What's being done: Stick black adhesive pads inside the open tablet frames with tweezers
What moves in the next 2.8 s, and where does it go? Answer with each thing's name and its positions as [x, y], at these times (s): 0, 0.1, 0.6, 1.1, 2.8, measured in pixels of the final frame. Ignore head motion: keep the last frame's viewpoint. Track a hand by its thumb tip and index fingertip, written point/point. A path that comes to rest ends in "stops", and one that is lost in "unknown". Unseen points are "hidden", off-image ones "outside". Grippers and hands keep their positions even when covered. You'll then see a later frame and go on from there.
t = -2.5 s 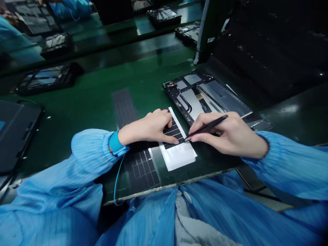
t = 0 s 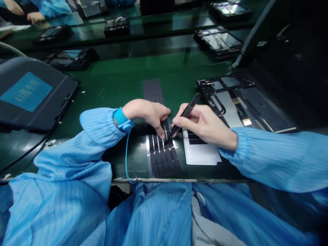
black tweezers: [183, 117] [208, 96] [228, 87] [228, 85] hidden
open tablet frame: [243, 106] [243, 106] [243, 106] [243, 106] [260, 120]
small black adhesive pad: [167, 141] [179, 134] hidden hidden hidden
left hand: [165, 134]/[166, 122] [162, 135]/[161, 124] [210, 126]/[209, 121] [208, 129]/[207, 129] [229, 101]/[205, 115]
right hand: [170, 119]/[178, 124] [193, 96]/[197, 108] [217, 86]/[221, 93] [217, 82]/[222, 92] [257, 77]/[254, 85]

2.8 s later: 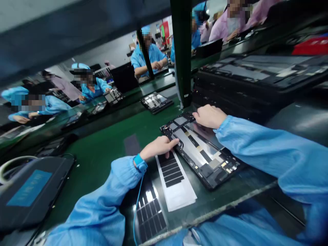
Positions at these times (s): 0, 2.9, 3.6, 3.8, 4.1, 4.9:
black tweezers: hidden [245, 141] [182, 148] [183, 148] [185, 138] [185, 129]
open tablet frame: [202, 147] [88, 141] stops
open tablet frame: [156, 103] [201, 141] [188, 143] stops
long black adhesive pad: hidden hidden [171, 165] [172, 165] [180, 159] [176, 142]
left hand: [180, 138]/[172, 152] [164, 167]/[160, 156] [167, 168]/[171, 159] [168, 169]/[172, 159] [168, 168]/[170, 156] [167, 153]/[173, 146]
right hand: [194, 114]/[198, 117] [230, 147]/[256, 148] [174, 157]/[177, 157] [174, 158]/[177, 157] [173, 146]/[181, 145] [175, 134]/[182, 137]

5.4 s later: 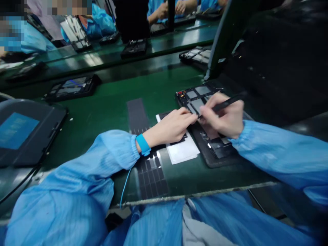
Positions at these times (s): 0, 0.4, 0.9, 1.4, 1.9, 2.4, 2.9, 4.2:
black tweezers: [220, 106] [172, 143] [170, 141] [188, 121] [200, 95] [198, 95] [200, 92] hidden
open tablet frame: [210, 123] [210, 123] [210, 123] [210, 123] [210, 123] [210, 123] [210, 123] [229, 122]
small black adhesive pad: hidden [155, 163] [155, 163] [163, 152] hidden hidden hidden hidden
left hand: [184, 126]/[193, 127] [161, 135]/[159, 132] [156, 154]/[154, 143] [156, 152]/[153, 142] [189, 131]/[186, 124] [188, 132]/[186, 128] [188, 132]/[189, 130] [199, 101]/[185, 109]
right hand: [202, 107]/[210, 115] [159, 155]/[164, 153] [155, 150]/[161, 151] [171, 131]/[177, 131] [188, 96]/[194, 102] [188, 94]/[194, 99] [190, 95]/[194, 98] [219, 91]/[222, 97]

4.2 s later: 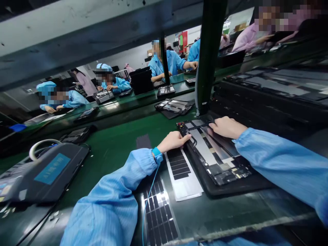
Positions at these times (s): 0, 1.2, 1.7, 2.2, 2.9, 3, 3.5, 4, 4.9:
black tweezers: hidden [197, 119] [179, 101] [173, 102] [224, 133] [242, 144] [203, 157] [209, 141] hidden
open tablet frame: [218, 152] [120, 122] [115, 126] stops
open tablet frame: [174, 107] [174, 107] [164, 110] [160, 109] [209, 155] stops
long black adhesive pad: hidden hidden hidden hidden hidden hidden [187, 173] [191, 153] hidden
left hand: [193, 135]/[183, 142] [139, 118]/[138, 119] [164, 123]/[156, 116] [154, 114]/[149, 113] [187, 180]/[181, 169] [188, 178]/[181, 169] [187, 179]/[180, 170] [184, 155]/[184, 152] [185, 163]/[194, 165]
right hand: [209, 125]/[214, 129] [191, 123]/[201, 129] [175, 106]/[178, 106] [169, 107]/[171, 109] unknown

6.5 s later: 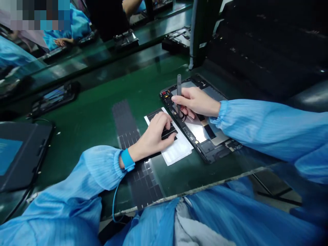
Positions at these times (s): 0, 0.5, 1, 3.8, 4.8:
open tablet frame: [178, 40] [178, 40] [178, 40] [178, 40] [137, 59]
left hand: [173, 134]/[168, 133] [174, 135]/[170, 138] [174, 134]/[174, 137] [155, 101]/[157, 95] [160, 130]/[158, 125]
right hand: [167, 101]/[179, 105] [170, 98]/[179, 104] [172, 96]/[177, 101] unknown

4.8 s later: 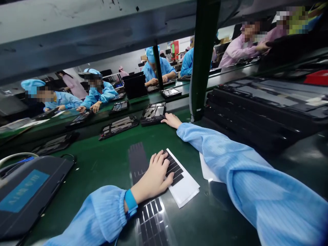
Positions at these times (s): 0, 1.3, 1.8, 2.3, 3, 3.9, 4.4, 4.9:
black tweezers: hidden hidden [203, 159] [191, 167] [199, 143] [203, 159] [162, 178] [162, 173]
open tablet frame: [154, 113] hidden [196, 161] stops
long black adhesive pad: hidden hidden hidden [178, 183] [183, 154] hidden hidden hidden
left hand: [172, 173]/[170, 168] [185, 177]/[180, 164] [176, 180]/[175, 172] [177, 184]/[175, 172] [176, 169]/[179, 162] [175, 169]/[183, 170] [153, 199]/[155, 190] [153, 197]/[155, 189]

